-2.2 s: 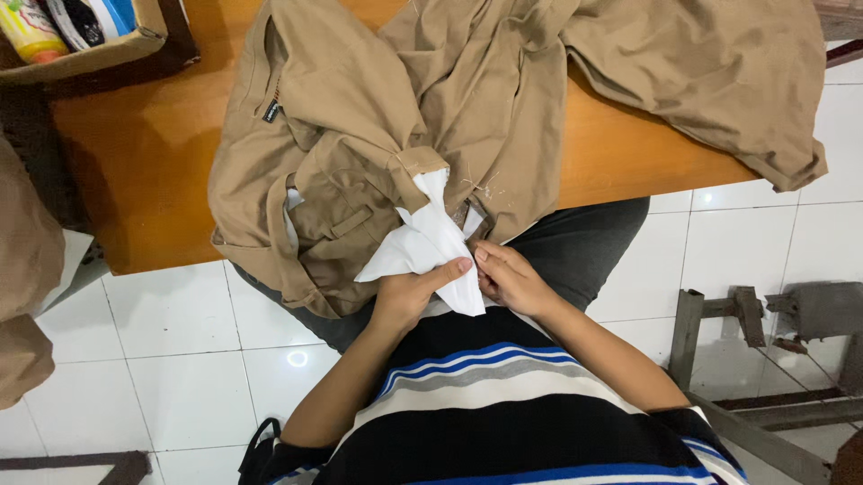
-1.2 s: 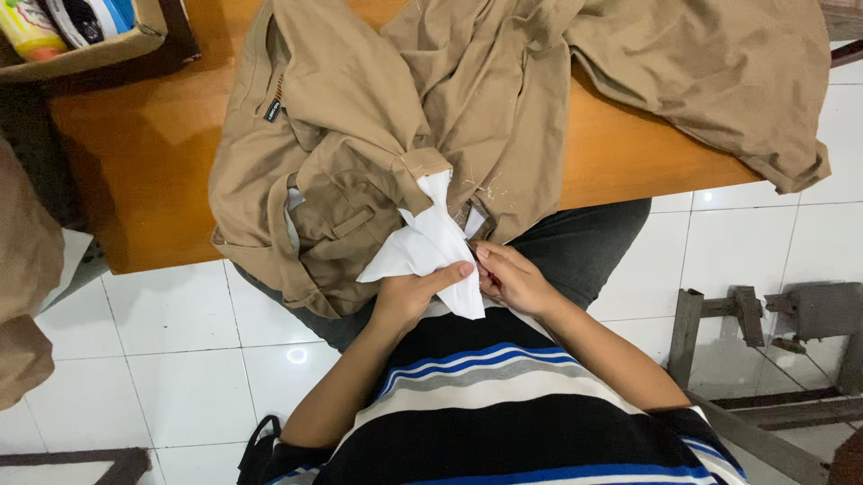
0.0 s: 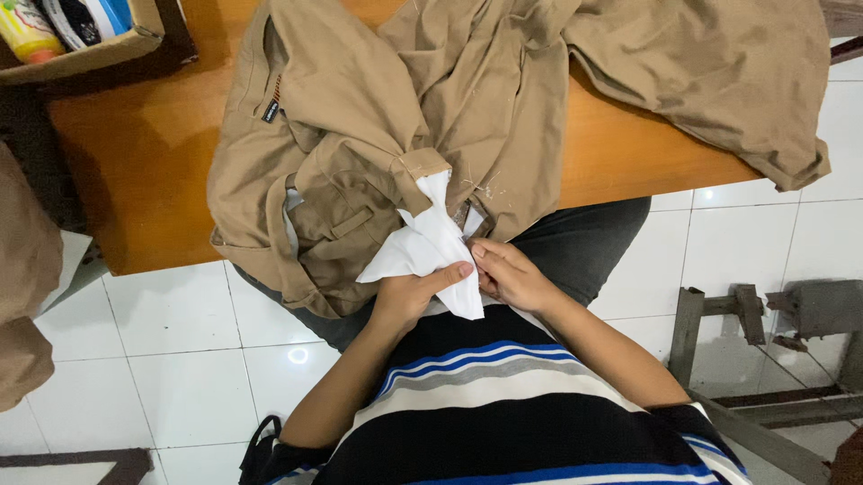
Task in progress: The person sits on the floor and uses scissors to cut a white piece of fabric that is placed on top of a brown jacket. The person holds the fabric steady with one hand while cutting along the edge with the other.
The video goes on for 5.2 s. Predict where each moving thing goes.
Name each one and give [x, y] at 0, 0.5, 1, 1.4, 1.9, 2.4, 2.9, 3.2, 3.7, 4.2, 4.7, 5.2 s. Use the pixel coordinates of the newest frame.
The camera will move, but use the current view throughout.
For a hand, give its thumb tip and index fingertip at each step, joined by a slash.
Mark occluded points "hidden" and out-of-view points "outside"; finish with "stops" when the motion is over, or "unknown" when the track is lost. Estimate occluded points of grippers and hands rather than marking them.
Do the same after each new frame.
red-handled thread snips: [477, 256] [479, 260] [481, 264] [481, 264] [478, 260] [481, 262] [482, 262] [476, 254] [477, 254] [476, 252] [473, 245] [470, 238]

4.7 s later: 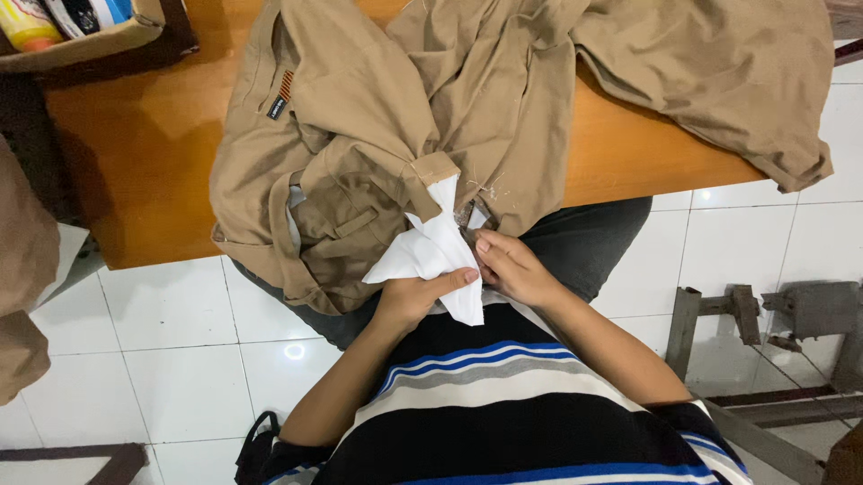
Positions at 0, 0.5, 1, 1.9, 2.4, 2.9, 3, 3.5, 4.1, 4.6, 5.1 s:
brown garment with white pocket lining: [426, 139] [426, 138] [426, 138] [431, 120] [434, 132] stops
red-handled thread snips: [476, 244] [473, 237] [472, 232] [525, 203] [532, 198] [537, 212] [517, 228] [508, 242] [506, 239] [532, 221] [546, 229]
left hand: [478, 266]/[471, 256] [477, 266]/[470, 251] [471, 270]/[466, 255] [411, 214]/[449, 198] [483, 203]/[489, 191] [485, 207]/[477, 188] [483, 204]/[475, 185] [476, 207]/[476, 189] [481, 206]/[482, 195] [475, 206]/[474, 193] [468, 214]/[470, 194]
right hand: [478, 241]/[480, 267] [476, 237]/[477, 260] [482, 231]/[475, 257] [492, 198]/[490, 205] [500, 202]/[499, 205] [537, 216]/[510, 223] [517, 234]/[501, 239] [511, 245]/[504, 260] [509, 242]/[503, 265] [518, 232]/[505, 234] [519, 232]/[511, 233]

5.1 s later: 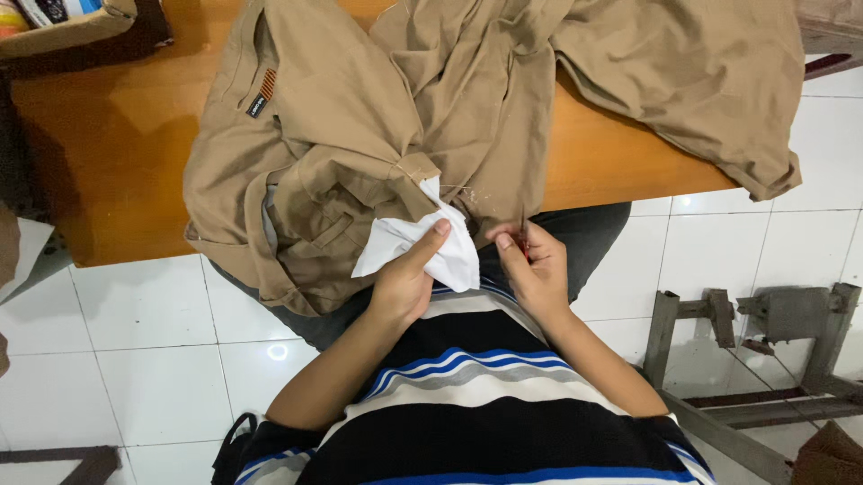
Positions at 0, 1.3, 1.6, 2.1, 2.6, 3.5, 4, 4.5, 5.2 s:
red-handled thread snips: [523, 234] [478, 248] [481, 262] [482, 270] [485, 275] [483, 272] [482, 268] [483, 268] [478, 254]
left hand: [446, 218]/[449, 198] [443, 217]/[450, 204] [447, 220]/[453, 209] [450, 225]/[457, 214] [448, 222]/[452, 211] [449, 223]/[452, 213] [451, 225]/[454, 213] [449, 228]/[453, 213] [450, 228]/[457, 220]
right hand: [497, 237]/[489, 238] [484, 249]/[469, 277] [478, 249]/[473, 282] [476, 247]/[474, 276] [481, 255]/[477, 285] [479, 249]/[476, 280] stops

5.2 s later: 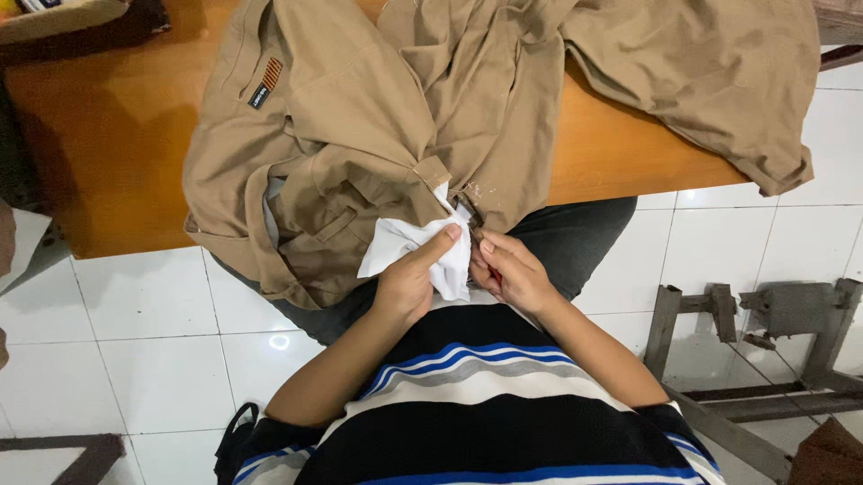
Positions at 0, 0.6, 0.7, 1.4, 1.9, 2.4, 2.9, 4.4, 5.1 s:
red-handled thread snips: [483, 248] [477, 231] [477, 227] [477, 224] [473, 224] [475, 222] [472, 220] stops

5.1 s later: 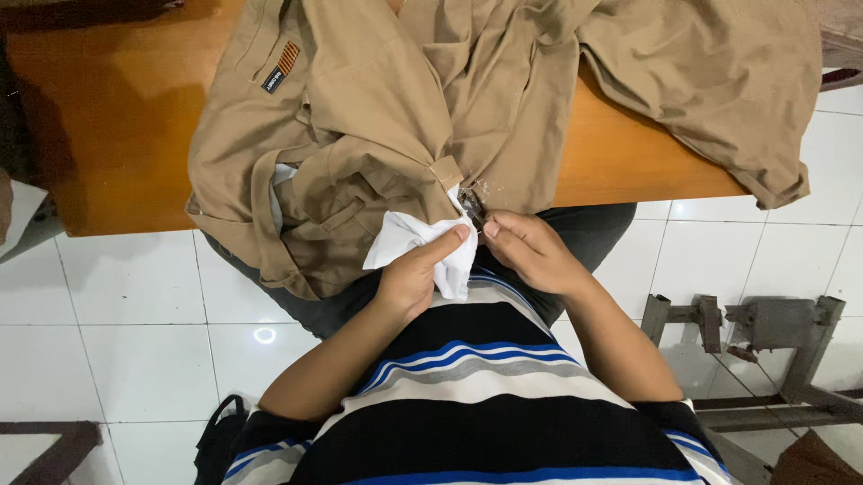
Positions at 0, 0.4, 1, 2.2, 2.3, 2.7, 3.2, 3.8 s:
right hand: [488, 224]/[497, 260] [483, 225]/[492, 259] [481, 226]/[487, 256] [482, 224]/[485, 252] [485, 223]/[485, 252] [481, 225]/[484, 252] [481, 223]/[490, 254] [482, 222]/[485, 247]

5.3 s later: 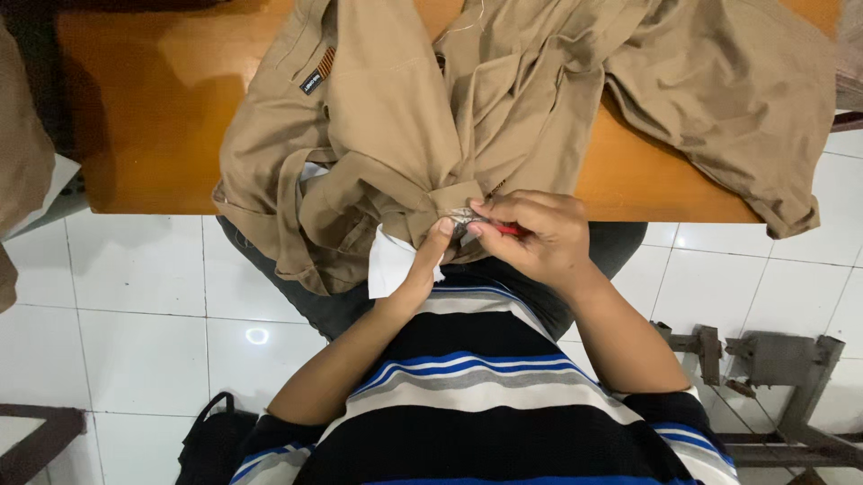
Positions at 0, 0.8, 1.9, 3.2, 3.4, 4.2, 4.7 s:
brown garment with white pocket lining: [448, 159] [453, 165] [458, 164] [441, 118] [440, 121] [441, 129] [449, 134]
red-handled thread snips: [494, 226] [493, 215] [521, 205] [532, 198] [568, 204] [564, 208] hidden
left hand: [455, 197]/[459, 187] [443, 199]/[438, 178] [446, 204]/[433, 174] [372, 161]/[390, 156] [380, 171]/[388, 154] [387, 187]/[417, 188] [402, 179]/[426, 188]
right hand: [468, 220]/[471, 210] [481, 211]/[478, 207] [473, 246]/[494, 155] [507, 187]/[510, 220] [535, 185]/[550, 217] [556, 199]/[550, 223] [469, 310]/[470, 293]

